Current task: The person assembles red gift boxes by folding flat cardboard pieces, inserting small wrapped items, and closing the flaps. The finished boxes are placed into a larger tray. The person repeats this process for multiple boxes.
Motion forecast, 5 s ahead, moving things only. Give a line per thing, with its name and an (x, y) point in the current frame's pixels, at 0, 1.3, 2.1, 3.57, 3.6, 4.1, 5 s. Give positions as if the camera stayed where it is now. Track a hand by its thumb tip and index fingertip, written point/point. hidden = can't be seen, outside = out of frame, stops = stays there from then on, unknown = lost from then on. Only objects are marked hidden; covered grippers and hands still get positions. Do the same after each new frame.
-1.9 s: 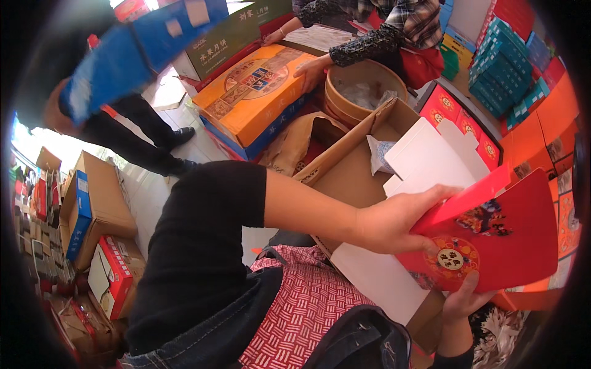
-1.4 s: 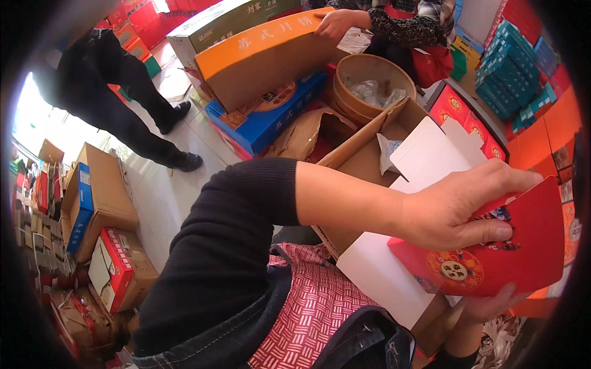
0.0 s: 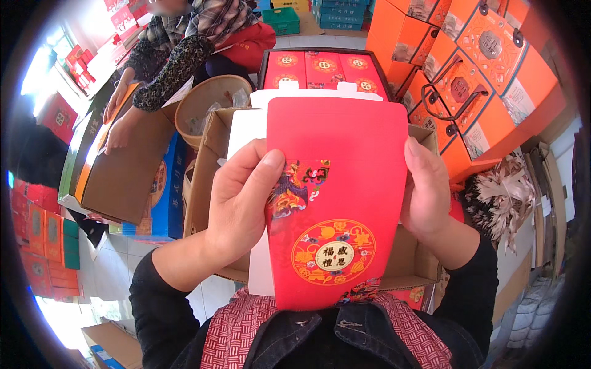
red gift box with gold emblem: (334, 203) (347, 152) (326, 217) (327, 228) (329, 228) (344, 224) (348, 235)
left hand: (274, 147)/(289, 157) (303, 151)/(264, 92) (280, 144)/(299, 150) (287, 163)/(294, 131) (288, 163)/(295, 134) (280, 156)/(294, 147) (312, 185)/(306, 144)
right hand: (404, 140)/(380, 148) (374, 167)/(372, 131) (395, 128)/(370, 112) (339, 151)/(316, 141) (337, 151)/(315, 141) (383, 143)/(368, 135) (415, 163)/(380, 144)

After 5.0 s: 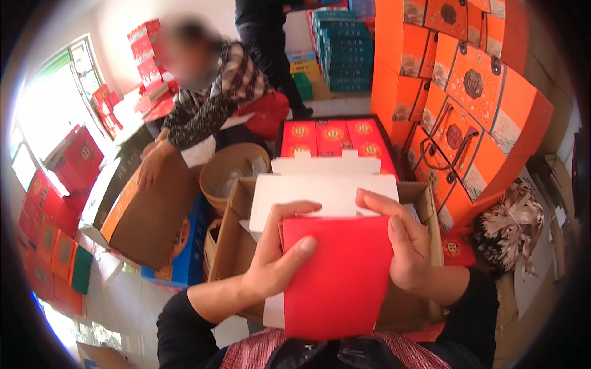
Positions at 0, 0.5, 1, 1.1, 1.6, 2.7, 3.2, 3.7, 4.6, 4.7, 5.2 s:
red gift box with gold emblem: (336, 275) (335, 278) (330, 275) (327, 269) (472, 197) (456, 282) stops
red and white flat box blank: (323, 196) (323, 196) (323, 196) (323, 196) (323, 196) (323, 196) (334, 258) (305, 237) (280, 253) (296, 252) (314, 263)
left hand: (313, 241)/(310, 211) (324, 246)/(310, 201) (296, 218)/(305, 213) (290, 207)/(298, 211) (278, 213)/(302, 214) (305, 237)/(313, 236) (256, 261)/(277, 249) (276, 263)/(283, 254) (272, 276)/(274, 268) (268, 280)/(270, 267) (271, 258)/(268, 236)
right hand: (395, 218)/(367, 207) (385, 220)/(364, 214) (394, 215)/(384, 186) (380, 225)/(361, 216) (467, 236)/(475, 212) (470, 294)/(466, 299) (377, 294)/(364, 286) (362, 259)/(362, 225) (343, 273)/(337, 267) (354, 206)/(351, 198) (356, 201)/(360, 196)

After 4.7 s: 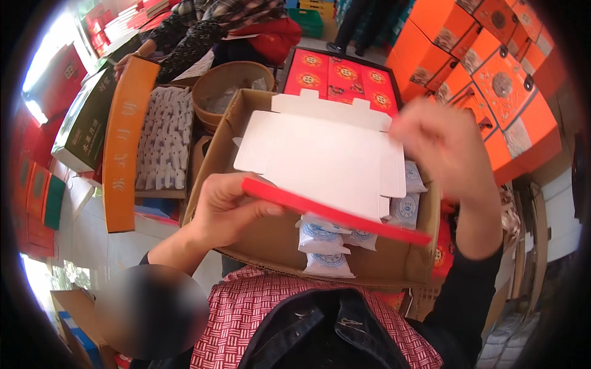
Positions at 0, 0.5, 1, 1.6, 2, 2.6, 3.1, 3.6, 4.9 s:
red and white flat box blank: (328, 180) (334, 199) (344, 207) (335, 222) (355, 232) (362, 244) (354, 251) (356, 245) (339, 229)
left hand: (279, 210)/(285, 194) (287, 184)/(284, 157) (313, 203)/(297, 197) (299, 211)/(306, 206) (308, 218)/(305, 216) (317, 232)/(318, 220) (306, 243)/(321, 231) (308, 235)/(321, 218) (318, 205)/(310, 183)
right hand: (399, 144)/(396, 135) (389, 141)/(392, 138) (360, 182)/(356, 165) (354, 240)/(343, 221) (342, 233)/(322, 218) (317, 207)/(345, 233) (313, 217)/(338, 240) (324, 216)/(348, 220) (359, 193)/(365, 187)

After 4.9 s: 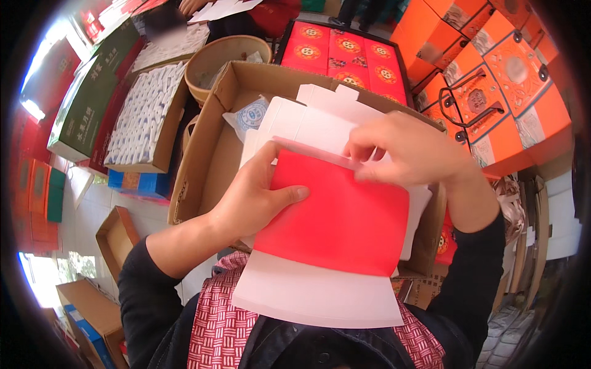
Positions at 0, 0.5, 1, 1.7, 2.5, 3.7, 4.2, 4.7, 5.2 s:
red and white flat box blank: (334, 212) (340, 216) (332, 217) (335, 216) (328, 225) (326, 227) (328, 228) (335, 230) (385, 205)
cardboard tray holding wrapped cakes: (309, 175) (309, 175) (309, 175) (309, 175) (309, 175) (309, 175) (309, 175) (309, 175) (334, 167)
left hand: (310, 186)/(302, 161) (308, 204)/(300, 171) (304, 204)/(298, 159) (303, 204)/(293, 172) (292, 178)/(299, 180) (290, 167)/(301, 172) (285, 174)/(294, 179) (279, 173)/(278, 187) (245, 137)/(257, 128)
right hand: (356, 172)/(364, 166) (346, 144)/(324, 148) (321, 202)/(295, 153) (325, 162)/(301, 145) (324, 168)/(300, 153) (340, 178)/(306, 158) (337, 191)/(300, 166) (352, 190)/(323, 164) (464, 214)/(455, 209)

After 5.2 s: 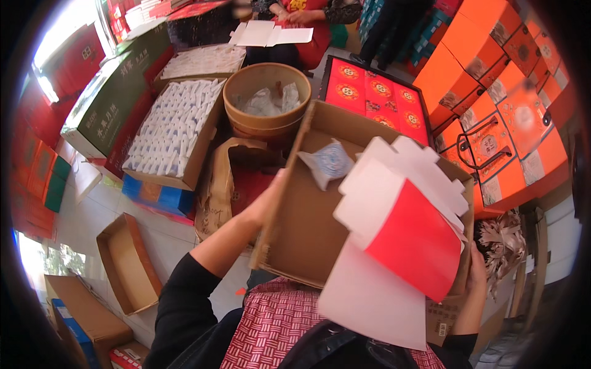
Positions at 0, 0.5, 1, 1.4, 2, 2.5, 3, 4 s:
cardboard tray holding wrapped cakes: (365, 203) (388, 220) (389, 233) (385, 221) (382, 195) (382, 202) (395, 194) (406, 197)
empty brown cardboard tray: (262, 247) (307, 243) (298, 238) (305, 232) (357, 244) (354, 240) (367, 237) (385, 244)
black tray of red gift boxes: (374, 103) (374, 103) (374, 99) (316, 53) (110, 236) (179, 296) (222, 289) (163, 268)
left hand: (295, 168)/(301, 161) (323, 110)/(322, 120) (328, 103)/(332, 106) (271, 85)/(269, 81) (115, 300)/(103, 277) (186, 357)/(187, 353) (230, 335)/(241, 332) (180, 312)/(174, 313)
right hand: (473, 244)/(465, 240) (483, 264)/(472, 259) (473, 275)/(465, 270) (465, 253)/(456, 247) (444, 223)/(432, 222) (472, 250)/(460, 251) (474, 250)/(465, 250) (479, 259)/(471, 260)

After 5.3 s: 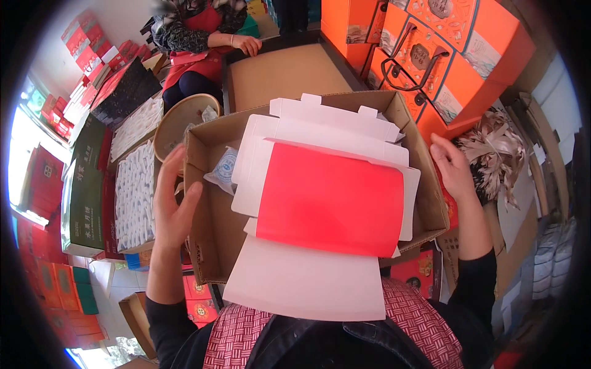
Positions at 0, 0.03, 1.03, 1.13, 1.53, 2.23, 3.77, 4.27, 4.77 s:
red and white flat box blank: (331, 198) (331, 198) (285, 171) (236, 148) (220, 140) (280, 210) (280, 210) (280, 210) (286, 218)
cardboard tray holding wrapped cakes: (314, 184) (314, 184) (314, 184) (314, 184) (314, 184) (307, 179) (323, 216) (317, 229) (310, 247)
empty brown cardboard tray: hidden hidden (402, 256) (402, 256) (402, 256) (390, 260) hidden (509, 226) (501, 278)
left hand: (197, 189)/(182, 155) (203, 182)/(194, 152) (196, 178)/(191, 142) (156, 176)/(150, 147) (154, 199)/(158, 185) (194, 226)/(198, 209) (201, 249)/(201, 231) (207, 251)/(199, 233) (240, 245)/(237, 245)
right hand: (432, 150)/(428, 142) (435, 148)/(430, 139) (388, 119)/(384, 106) (420, 110)/(419, 105) (431, 190)/(426, 192) (398, 246)/(393, 225) unknown

